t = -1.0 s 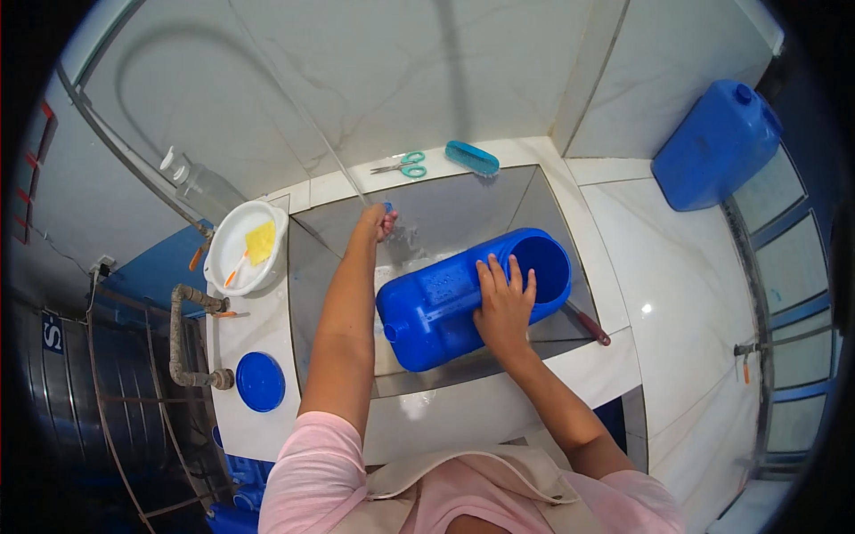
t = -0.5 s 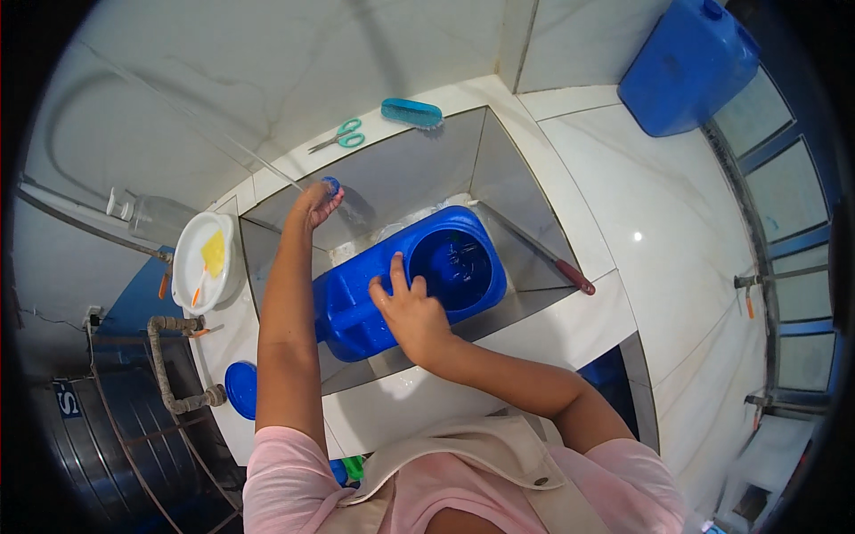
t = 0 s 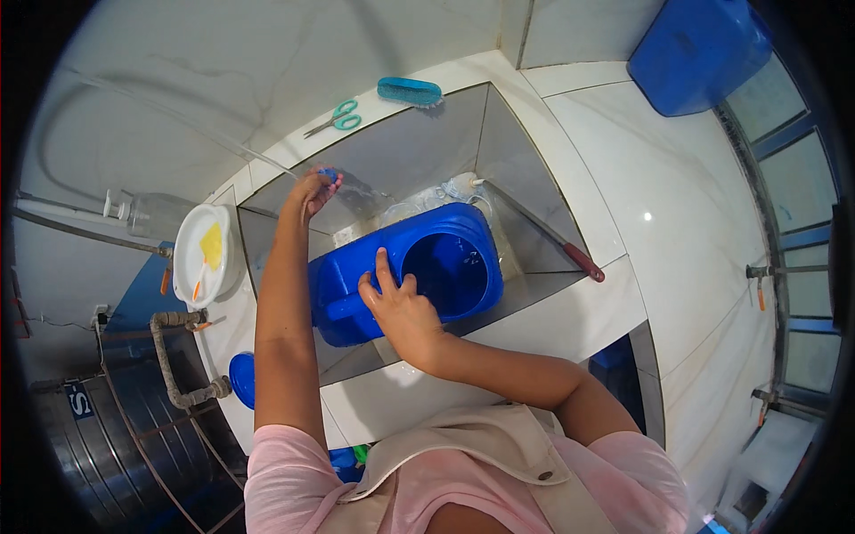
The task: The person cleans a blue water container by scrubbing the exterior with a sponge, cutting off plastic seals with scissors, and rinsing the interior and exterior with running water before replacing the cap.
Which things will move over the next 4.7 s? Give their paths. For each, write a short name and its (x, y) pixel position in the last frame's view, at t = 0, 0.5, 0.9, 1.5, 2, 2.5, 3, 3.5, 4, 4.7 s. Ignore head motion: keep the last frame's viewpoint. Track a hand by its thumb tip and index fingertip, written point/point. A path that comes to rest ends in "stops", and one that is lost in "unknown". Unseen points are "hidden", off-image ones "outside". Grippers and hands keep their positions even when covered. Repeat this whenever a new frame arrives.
blue water container with wide opening: (403, 275) (396, 278) (398, 269) (399, 288) (411, 292) (410, 302) (417, 295) (411, 297) (422, 294) (425, 293)
small blue spout cap: (329, 175) (270, 257) (293, 287) hidden hidden hidden hidden hidden hidden hidden
left hand: (331, 174)/(331, 167) (274, 255)/(275, 247) (292, 284)/(297, 279) (291, 303)/(302, 316) (322, 334)/(334, 340) (317, 323)/(323, 327) (314, 330)/(318, 337) (312, 313)/(313, 318) (316, 306)/(325, 319) (344, 319)/(333, 316)
right hand: (390, 301)/(374, 275) (376, 303)/(361, 278) (385, 286)/(373, 261) (374, 316)/(358, 289) (417, 324)/(399, 304) (426, 317)/(406, 300) (414, 326)/(396, 307) (417, 313)/(401, 294) (433, 306)/(417, 287) (439, 303)/(423, 284)

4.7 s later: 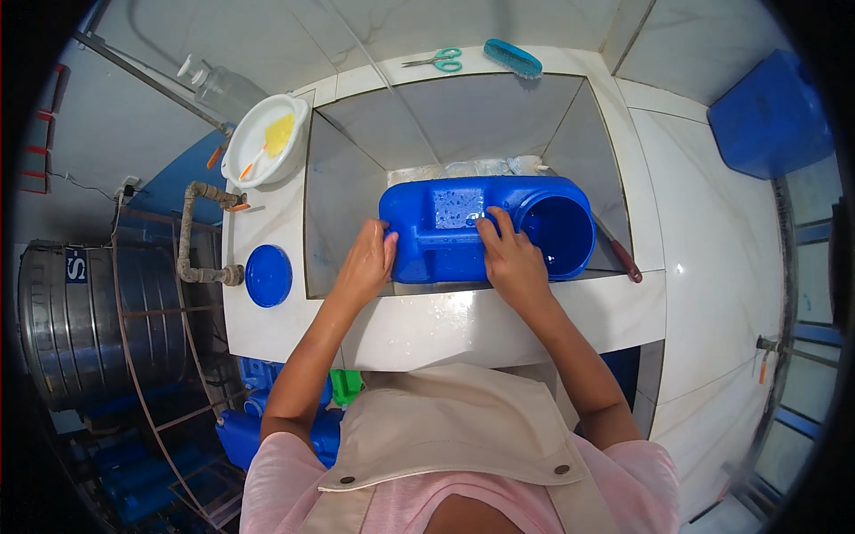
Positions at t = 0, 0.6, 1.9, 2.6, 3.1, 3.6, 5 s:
blue water container with wide opening: (485, 228) (498, 234) (478, 228) (478, 228) (478, 228) (478, 228) (442, 196)
small blue spout cap: hidden (411, 246) (459, 249) (459, 249) (459, 249) hidden hidden
large round blue lid: (269, 275) (269, 275) (404, 118) (382, 100) (411, 94) (396, 82) (520, 152)
left hand: (393, 235)/(381, 229) (406, 251)/(394, 229) (381, 89)/(393, 91) (378, 136)/(384, 125) (393, 94)/(390, 85) (459, 185)/(459, 175) (454, 195)/(445, 179)
right hand: (490, 248)/(482, 223) (518, 255)/(507, 227) (371, 65)/(369, 70) (372, 60)/(375, 66) (372, 65)/(369, 69) (410, 107)/(388, 96) (498, 187)/(487, 135)

